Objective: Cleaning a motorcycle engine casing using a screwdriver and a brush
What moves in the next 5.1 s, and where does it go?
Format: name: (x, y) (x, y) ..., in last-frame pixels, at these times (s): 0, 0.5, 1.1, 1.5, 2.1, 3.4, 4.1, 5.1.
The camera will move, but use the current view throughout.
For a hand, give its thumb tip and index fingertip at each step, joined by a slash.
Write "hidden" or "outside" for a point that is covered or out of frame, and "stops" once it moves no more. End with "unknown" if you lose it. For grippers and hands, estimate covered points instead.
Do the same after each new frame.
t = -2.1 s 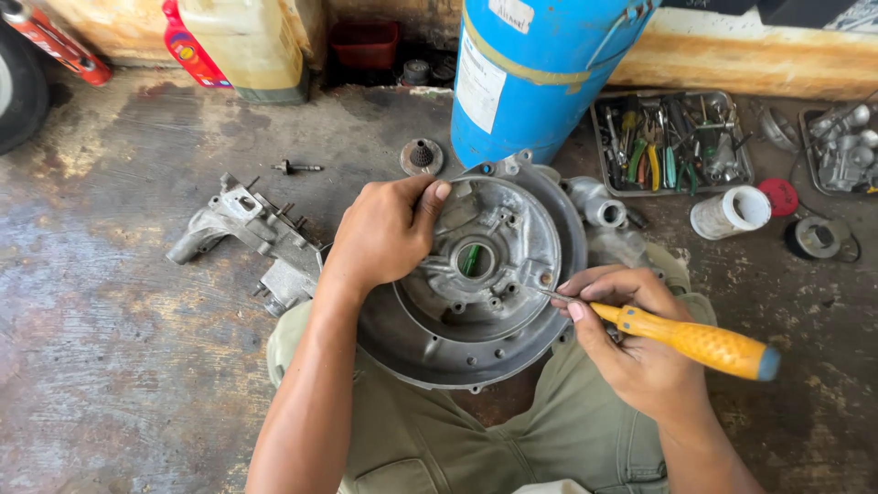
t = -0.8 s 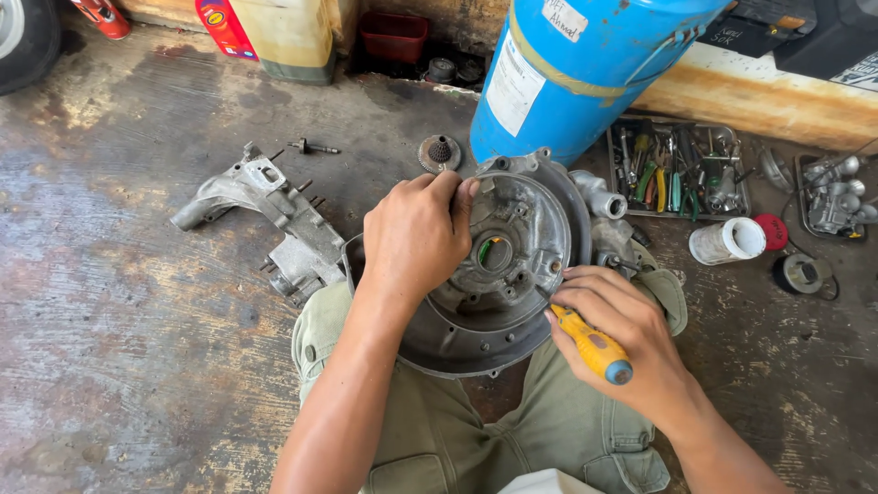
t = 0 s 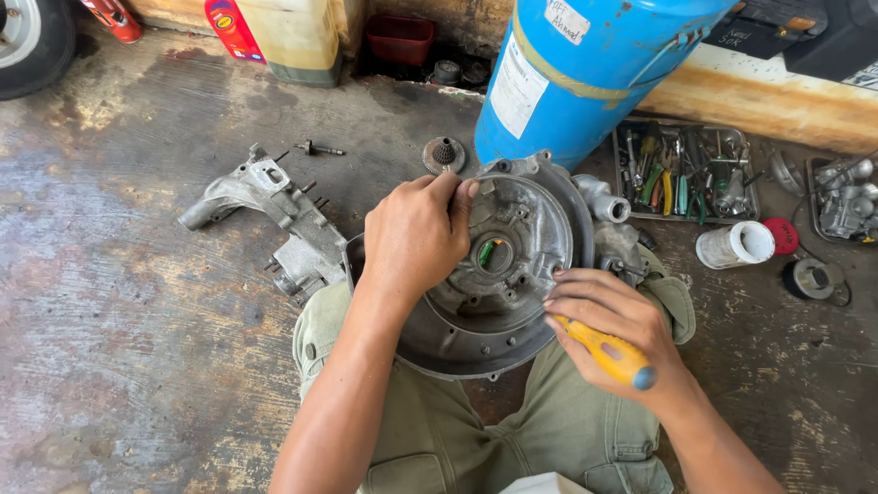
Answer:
grey metal engine casing half: (488, 266) (493, 268) (501, 267) (498, 266) (500, 265) (501, 266) (508, 264) (515, 275)
yellow-handled screwdriver: (593, 343) (628, 335) (606, 358) (547, 374) (588, 345) (607, 359) (766, 302) (820, 257)
left hand: (465, 185)/(454, 205) (470, 183)/(456, 211) (470, 187)/(455, 210) (470, 183)/(454, 208) (471, 182)/(457, 205) (473, 186)/(461, 205) (491, 193)/(470, 192) (499, 192)/(483, 211)
right hand: (552, 317)/(547, 314) (558, 319)/(555, 313) (545, 360)/(553, 340) (522, 355)/(525, 335) (533, 327)/(542, 309) (521, 338)/(531, 327) (639, 299)/(663, 286) (575, 252)/(581, 244)

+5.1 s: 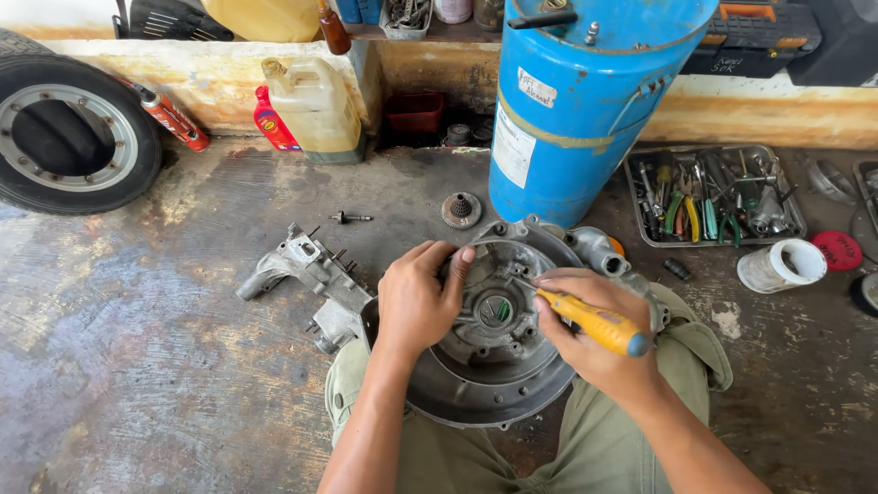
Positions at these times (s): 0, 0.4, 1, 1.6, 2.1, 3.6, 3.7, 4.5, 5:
grey metal engine casing half: (494, 321) (487, 319) (464, 293) (421, 277) (417, 275) (447, 265) (447, 270) (492, 311) (488, 316)
yellow-handled screwdriver: (584, 318) (547, 312) (741, 236) (526, 314) (535, 315) (535, 315) (535, 315) hidden hidden
wooden wire brush: hidden hidden hidden (483, 365) (489, 335) (564, 254) (587, 239) (594, 208) (573, 231)
left hand: (467, 250)/(462, 265) (463, 252)/(457, 264) (448, 236)/(428, 252) (413, 239)/(393, 255) (401, 237)/(386, 253) (413, 218)/(408, 233) (424, 212)/(415, 227) (528, 242)/(505, 244) (518, 225)/(512, 220)
right hand: (537, 297)/(542, 289) (526, 296)/(539, 299) (677, 211)/(702, 215) (522, 339)/(538, 335) (484, 354)/(495, 333) (559, 291)/(567, 262) (569, 269)/(586, 242) (595, 247)/(597, 219) (538, 281)/(570, 236)

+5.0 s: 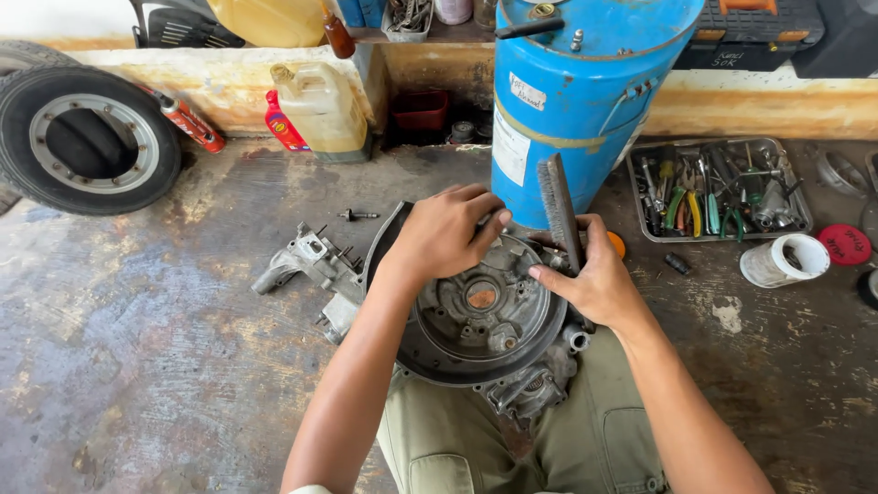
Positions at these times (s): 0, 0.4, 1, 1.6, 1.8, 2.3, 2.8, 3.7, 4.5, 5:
wooden wire brush: (562, 222) (562, 215) (555, 247) (540, 266) (537, 271) (535, 298) (537, 303) (511, 310) (524, 314) (532, 314)
left hand: (502, 216)/(499, 212) (402, 234)/(362, 217) (413, 241)/(383, 230) (421, 240)/(386, 225) (413, 238)/(383, 225) (432, 246)/(382, 225) (437, 250)/(389, 226) (450, 253)/(400, 232) (441, 250)/(393, 230) (435, 244)/(390, 227)
right hand: (526, 271)/(559, 227) (532, 265)/(565, 223) (552, 282)/(567, 246) (539, 295)/(542, 251) (542, 295)/(539, 254) (535, 314)/(525, 293) (531, 313)/(531, 303) (513, 330)/(510, 311) (528, 331)/(525, 312) (543, 330)/(539, 310)

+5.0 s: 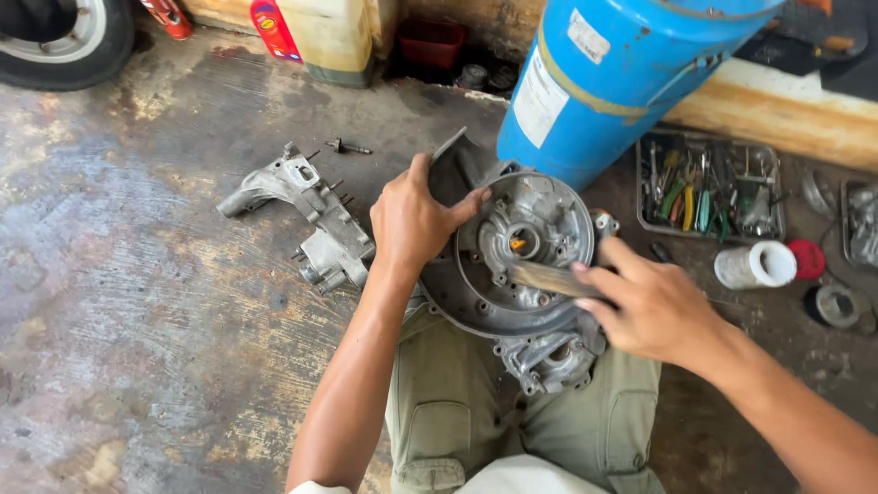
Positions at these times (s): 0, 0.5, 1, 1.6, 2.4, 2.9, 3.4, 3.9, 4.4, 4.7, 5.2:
grey metal engine casing half: (517, 257) (518, 263) (523, 263) (545, 260) (530, 253) (546, 208) (480, 228) (511, 215) (513, 225) (506, 226) (521, 210)
wooden wire brush: (569, 283) (654, 249) (645, 250) (654, 279) (629, 237) (637, 227) (512, 259) (583, 257) (587, 246) (570, 249) (618, 252)
left hand: (482, 193)/(429, 166) (482, 199)/(422, 172) (488, 200)/(427, 171) (505, 214)/(463, 149) (473, 218)/(427, 161) (466, 131)/(474, 64) (545, 168)/(503, 155) (451, 219)/(456, 199) (496, 238)/(492, 190) (496, 241)/(488, 198) (463, 256)/(463, 197)
right hand: (584, 300)/(585, 280) (653, 271)/(667, 231) (643, 280)/(661, 233) (650, 313)/(673, 266) (606, 261)/(644, 228) (598, 231)/(619, 212) (509, 243)/(495, 248) (543, 258)/(556, 248) (552, 268)/(554, 257) (555, 256)/(554, 245) (613, 265)/(623, 232)

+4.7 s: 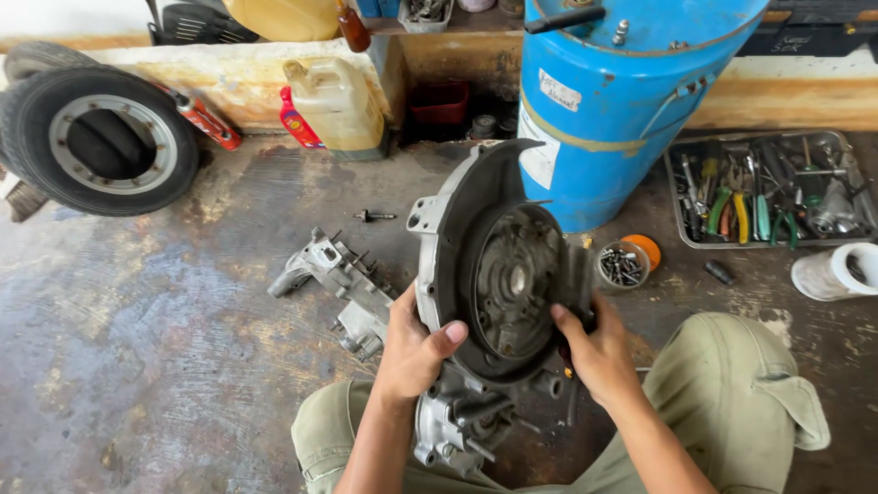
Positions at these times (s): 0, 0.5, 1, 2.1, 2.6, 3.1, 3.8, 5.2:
grey metal engine casing half: (494, 295) (495, 285) (499, 285) (487, 276) (499, 277) (507, 279) stops
wooden wire brush: (578, 302) (622, 305) (590, 285) (558, 284) (574, 282) (556, 300) (598, 279) (588, 282)
left hand: (462, 329)/(463, 277) (436, 346)/(440, 279) (442, 326)/(456, 294) (472, 318)/(461, 289) (473, 330)/(468, 291) (492, 339)/(480, 297) (512, 352)/(490, 305) (519, 357)/(494, 307)
right hand: (559, 313)/(562, 297) (619, 319)/(626, 282) (591, 310)/(593, 262) (586, 287)/(560, 263) (601, 299)/(567, 264) (550, 320)/(533, 286) (563, 297)/(558, 295) (551, 311)/(541, 310)

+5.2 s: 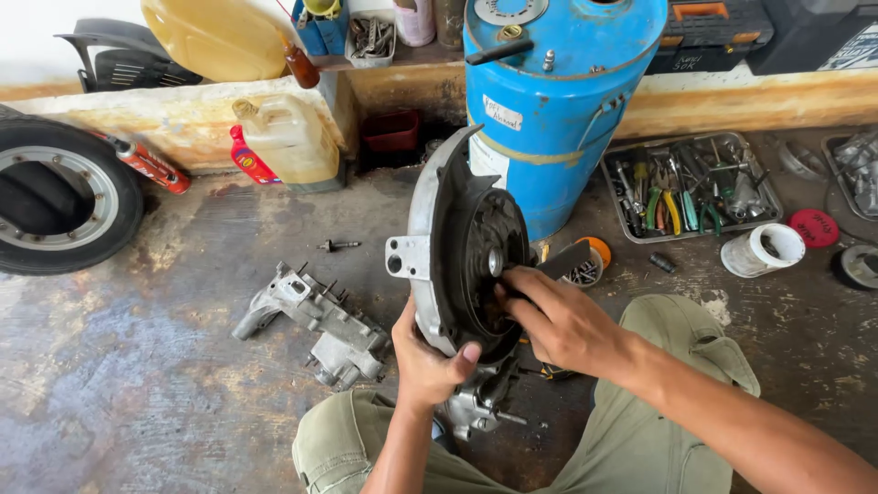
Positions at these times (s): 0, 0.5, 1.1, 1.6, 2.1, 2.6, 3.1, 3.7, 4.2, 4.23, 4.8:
grey metal engine casing half: (472, 274) (462, 279) (459, 275) (459, 276) (464, 280) (434, 263) (408, 269) (388, 258) (397, 261) (398, 262) (388, 267)
wooden wire brush: (543, 274) (571, 263) (586, 254) (587, 250) (586, 246) (550, 278) (539, 309) (493, 322) (500, 341) (491, 344) (496, 331)
left hand: (487, 346)/(460, 305) (431, 356)/(422, 294) (414, 354)/(394, 290) (414, 356)/(393, 282) (419, 355)/(400, 285) (391, 332)/(382, 294) (387, 320)/(374, 300) (427, 326)/(370, 269) (450, 332)/(378, 262) (449, 333)/(379, 264) (433, 300)/(346, 261)
right hand: (513, 305)/(505, 305) (569, 277)/(577, 252) (583, 266)/(594, 232) (583, 264)/(599, 227) (581, 260)/(598, 220) (541, 248)/(556, 238) (530, 292)/(540, 285) (504, 332)/(485, 302) (480, 367)/(465, 351) (484, 360)/(471, 346) (495, 346)/(496, 303)

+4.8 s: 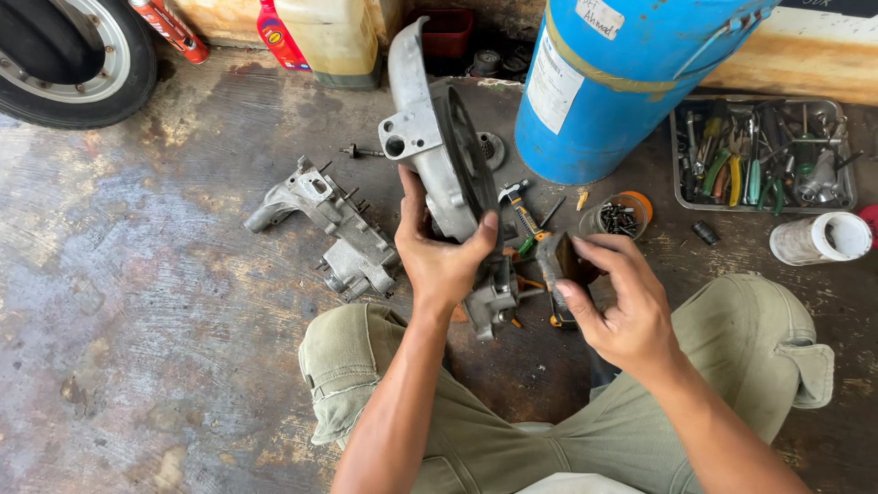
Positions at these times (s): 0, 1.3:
grey metal engine casing half: (453, 178) (470, 185)
wooden wire brush: (565, 268) (587, 248)
left hand: (497, 223)/(404, 164) (489, 204)/(416, 160)
right hand: (559, 283)/(573, 238) (583, 264)/(589, 221)

